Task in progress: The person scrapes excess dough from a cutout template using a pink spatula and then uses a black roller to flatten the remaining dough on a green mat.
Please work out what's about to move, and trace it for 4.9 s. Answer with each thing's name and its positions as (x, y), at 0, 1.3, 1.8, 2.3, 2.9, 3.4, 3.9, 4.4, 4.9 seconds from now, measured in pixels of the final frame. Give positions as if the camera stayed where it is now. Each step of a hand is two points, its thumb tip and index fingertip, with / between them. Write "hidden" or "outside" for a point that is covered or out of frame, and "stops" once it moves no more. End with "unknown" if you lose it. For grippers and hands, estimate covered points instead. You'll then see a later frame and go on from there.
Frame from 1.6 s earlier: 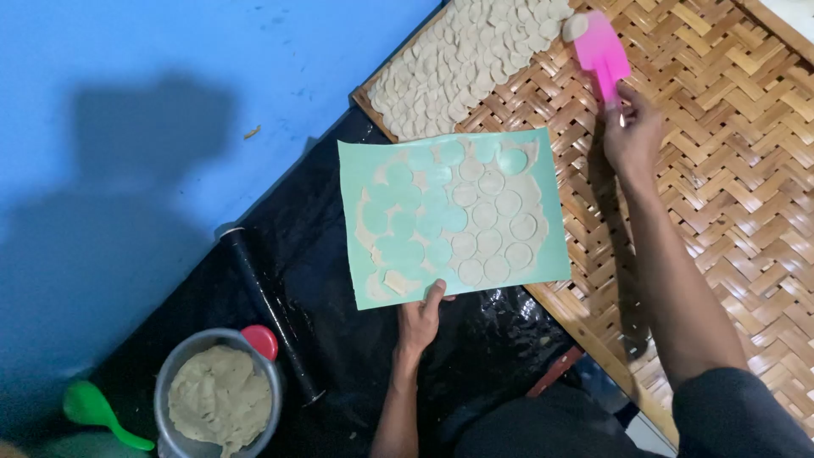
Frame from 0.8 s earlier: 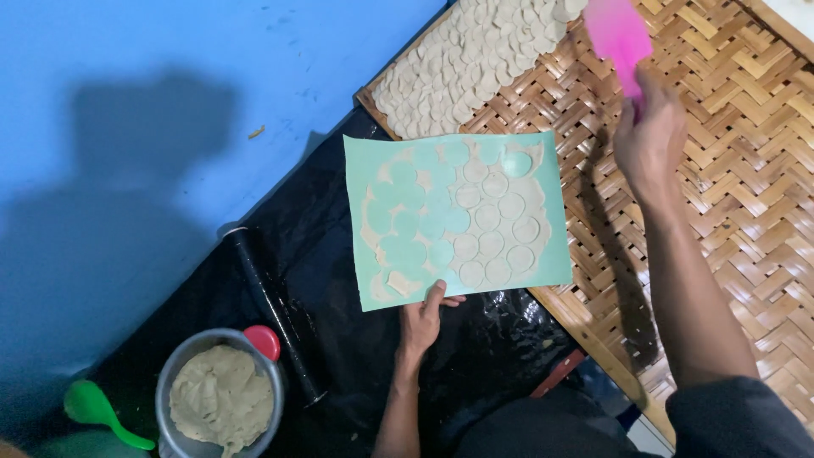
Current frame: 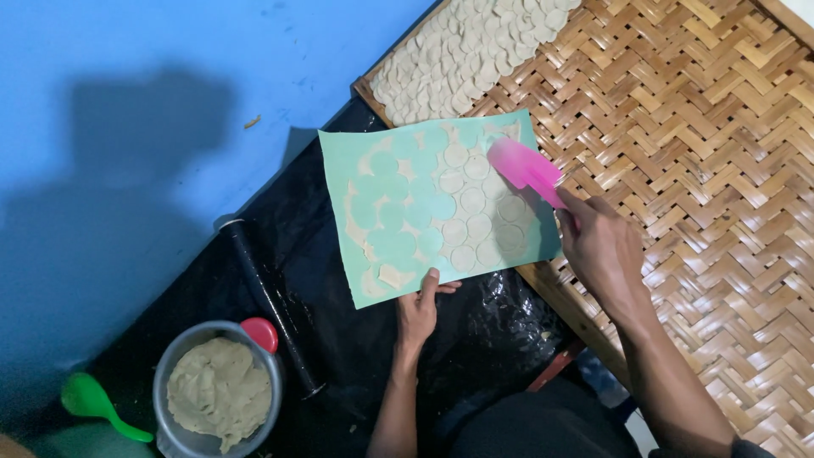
pink spatula: (532, 172) (602, 51) (621, 5) (648, 1) (528, 175) (513, 175) (512, 164) (589, 80) (631, 8)
green mat with dough cutouts: (440, 206) (453, 209) (453, 209) (455, 211) (453, 208) (453, 209) stops
round dough disc: (476, 168) (579, 18) hidden hidden hidden hidden hidden hidden hidden
round dough disc: (455, 155) (455, 155) (455, 155) (455, 155) (455, 155) (472, 160) (474, 140) (556, 51) hidden
right hand: (560, 216)/(560, 191) (615, 103)/(620, 88) (631, 38)/(639, 20) (660, 54)/(662, 15) (558, 216)/(558, 195) (541, 219)/(543, 201) (553, 208)/(547, 202) (607, 131)/(612, 115) (640, 24)/(645, 9)

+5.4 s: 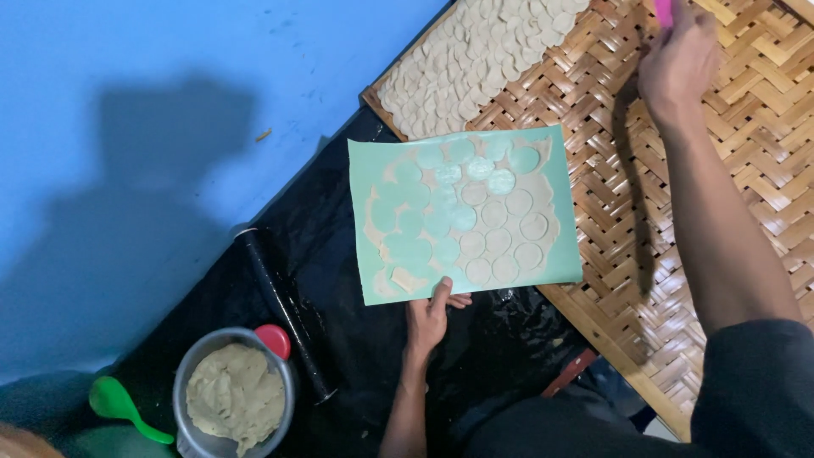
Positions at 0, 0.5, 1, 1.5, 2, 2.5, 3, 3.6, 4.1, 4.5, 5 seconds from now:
pink spatula: (663, 11) (556, 173) (555, 198) (545, 200) (583, 131) (651, 6) (677, 16) (521, 194) stops
green mat with dough cutouts: (464, 215) (447, 209) (447, 209) (449, 209) (449, 210) (452, 210) stops
round dough disc: (519, 201) (519, 201) (519, 201) (506, 189) (548, 107) hidden hidden hidden hidden hidden hidden
right hand: (671, 41)/(673, 7) (588, 222)/(588, 196) (589, 244)/(588, 223) (586, 246)/(583, 227) (613, 188)/(613, 172) (654, 25)/(659, 17) (696, 39)/(687, 2) (560, 238)/(556, 217) stops

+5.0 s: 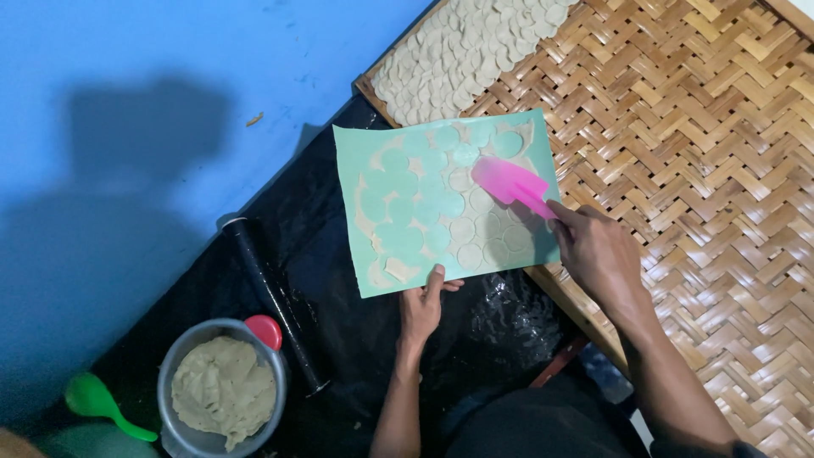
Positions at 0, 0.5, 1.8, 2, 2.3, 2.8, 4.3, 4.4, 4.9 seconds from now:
pink spatula: (515, 184) (505, 189) (664, 6) (656, 7) (635, 29) (593, 74) (525, 200) (538, 182) (660, 21)
round dough disc: (481, 200) (481, 200) (481, 200) (481, 200) (481, 200) (481, 200) (486, 191) (500, 161) hidden
right hand: (549, 225)/(546, 207) (543, 228)/(539, 208) (668, 10)/(670, 4) (662, 13)/(664, 0) (683, 26)/(671, 24) (626, 133)/(629, 107) (579, 242)/(570, 225) (584, 230)/(575, 215) (663, 64)/(665, 54)

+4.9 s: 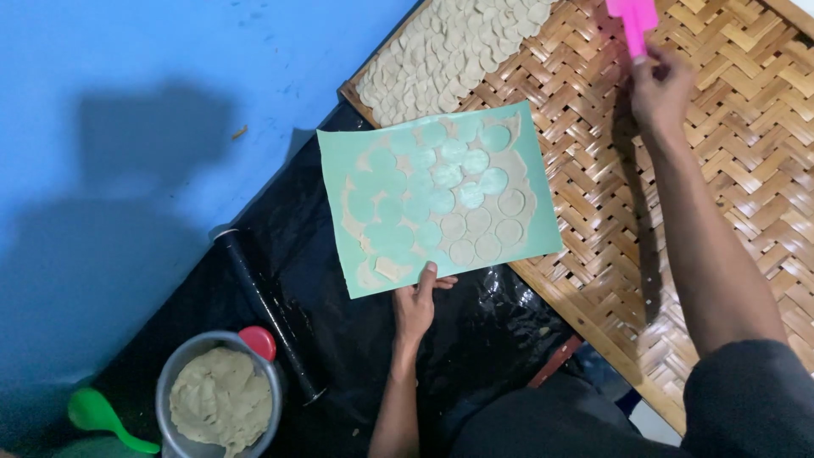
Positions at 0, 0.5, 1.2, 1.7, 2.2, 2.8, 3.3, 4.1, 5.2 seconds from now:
pink spatula: (633, 17) (645, 0) (550, 103) (539, 183) (528, 189) (533, 181) (633, 15) hidden (545, 215)
green mat with dough cutouts: (440, 198) (442, 199) (421, 196) (406, 193) (408, 194) (412, 193) (411, 197) (416, 204) (412, 196)
round dough disc: (511, 202) (511, 202) (511, 202) (511, 202) (480, 185) (490, 161) hidden hidden hidden
right hand: (639, 58)/(641, 48) outside (588, 163)/(590, 138) (582, 231)/(578, 207) (570, 232)/(566, 215) (582, 223)/(573, 213) (633, 69)/(635, 51) (673, 11)/(669, 12) (595, 263)/(589, 240)

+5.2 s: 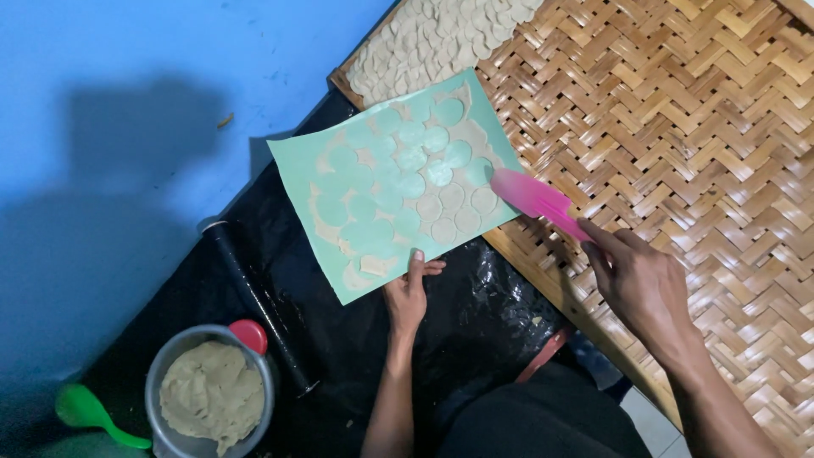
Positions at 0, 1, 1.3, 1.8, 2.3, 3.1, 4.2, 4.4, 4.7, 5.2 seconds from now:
pink spatula: (537, 200) (522, 214) (530, 205) (502, 238) (514, 225) (432, 183) (538, 209) (542, 208) (530, 215) (543, 176)
round dough disc: (483, 200) (478, 202) (479, 200) (479, 200) (479, 200) (479, 200) (479, 200) (479, 200) (480, 198) (506, 151)
round dough disc: (467, 220) (467, 220) (467, 220) (451, 224) (467, 219) stops
right hand: (587, 247)/(581, 224) (577, 257)/(565, 238) (580, 249)/(578, 230) (549, 271)/(551, 248) (566, 269)/(568, 253) (482, 213)/(480, 207) (577, 260)/(581, 234) (577, 258)/(583, 233) (572, 261)/(573, 244) (582, 233)/(581, 223)

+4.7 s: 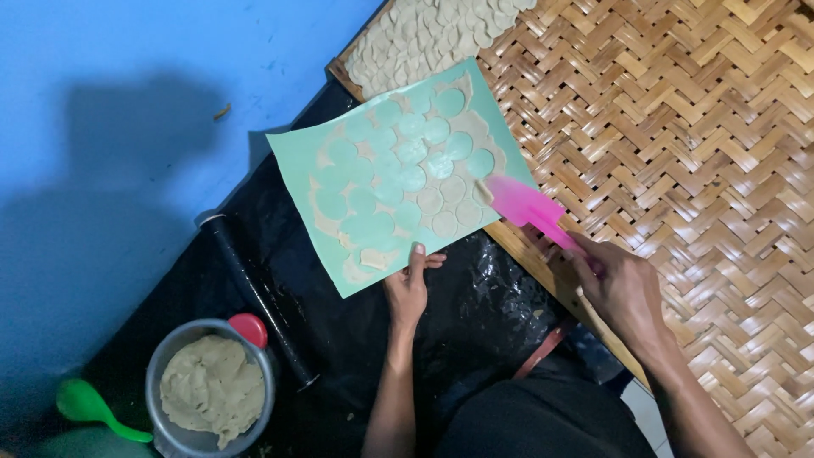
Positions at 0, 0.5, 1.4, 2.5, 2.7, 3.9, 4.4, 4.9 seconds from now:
pink spatula: (533, 210) (547, 170) outside (530, 206) (527, 211) (604, 78) outside (600, 33)
green mat with dough cutouts: (401, 174) (404, 175) (413, 185) (406, 175) (406, 175) (409, 176) (413, 180) (414, 181)
round dough disc: (483, 192) (509, 145) hidden hidden hidden hidden hidden hidden
round dough disc: (468, 212) (468, 212) (468, 212) (468, 212) (468, 212) (561, 51) hidden hidden
right hand: (576, 257)/(576, 240) (586, 228)/(585, 218) outside (583, 250)/(578, 225) (587, 253)/(577, 232) (634, 145)/(632, 131) outside outside

